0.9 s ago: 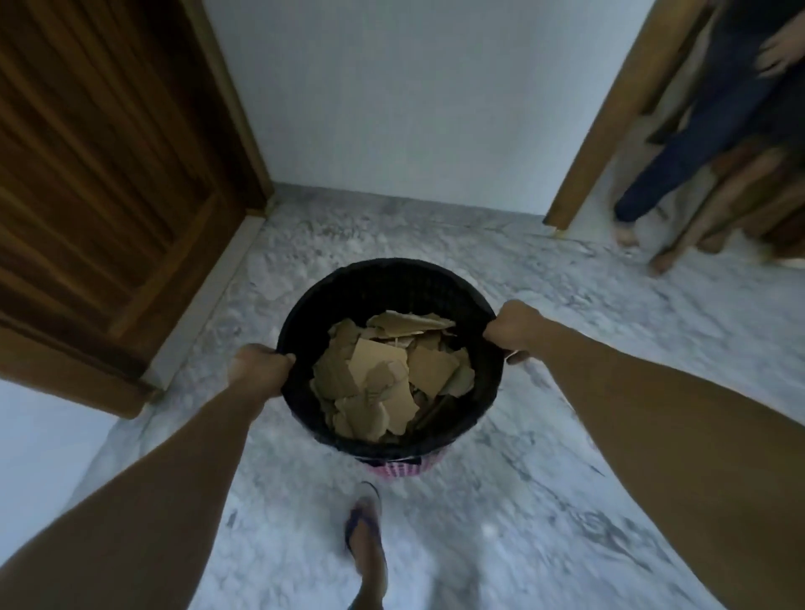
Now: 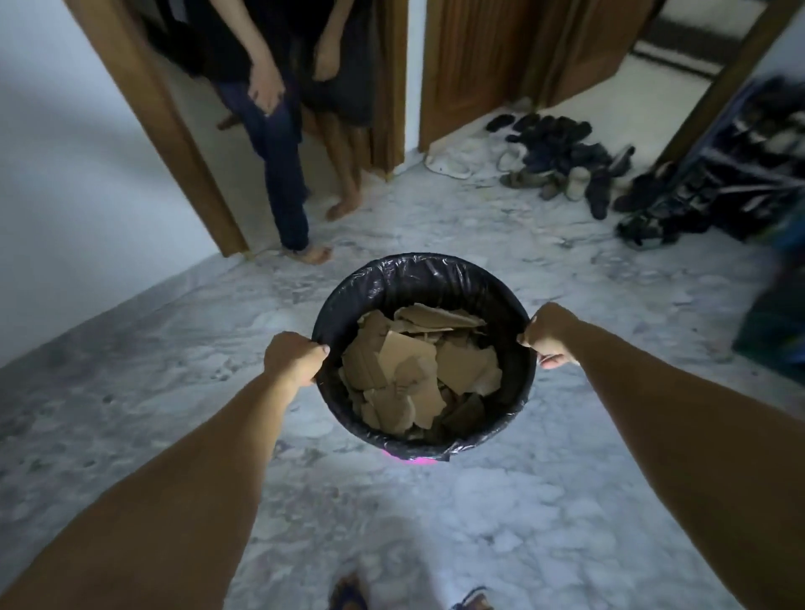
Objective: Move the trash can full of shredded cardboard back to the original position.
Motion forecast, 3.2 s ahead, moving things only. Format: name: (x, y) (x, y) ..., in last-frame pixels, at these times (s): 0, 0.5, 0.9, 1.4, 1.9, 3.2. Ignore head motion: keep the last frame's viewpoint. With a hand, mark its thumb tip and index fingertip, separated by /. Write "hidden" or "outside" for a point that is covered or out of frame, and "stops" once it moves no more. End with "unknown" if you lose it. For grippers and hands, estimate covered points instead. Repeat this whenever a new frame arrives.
pink trash can with black liner and cardboard scraps: (424, 357) (623, 364) (729, 327) outside outside outside
left hand: (326, 346)/(321, 361) (529, 314)/(523, 327) (646, 279)/(641, 282) (766, 264)/(758, 267) outside (784, 335)/(782, 333)
right hand: (521, 340)/(530, 347) (736, 372)/(741, 382) outside outside outside outside

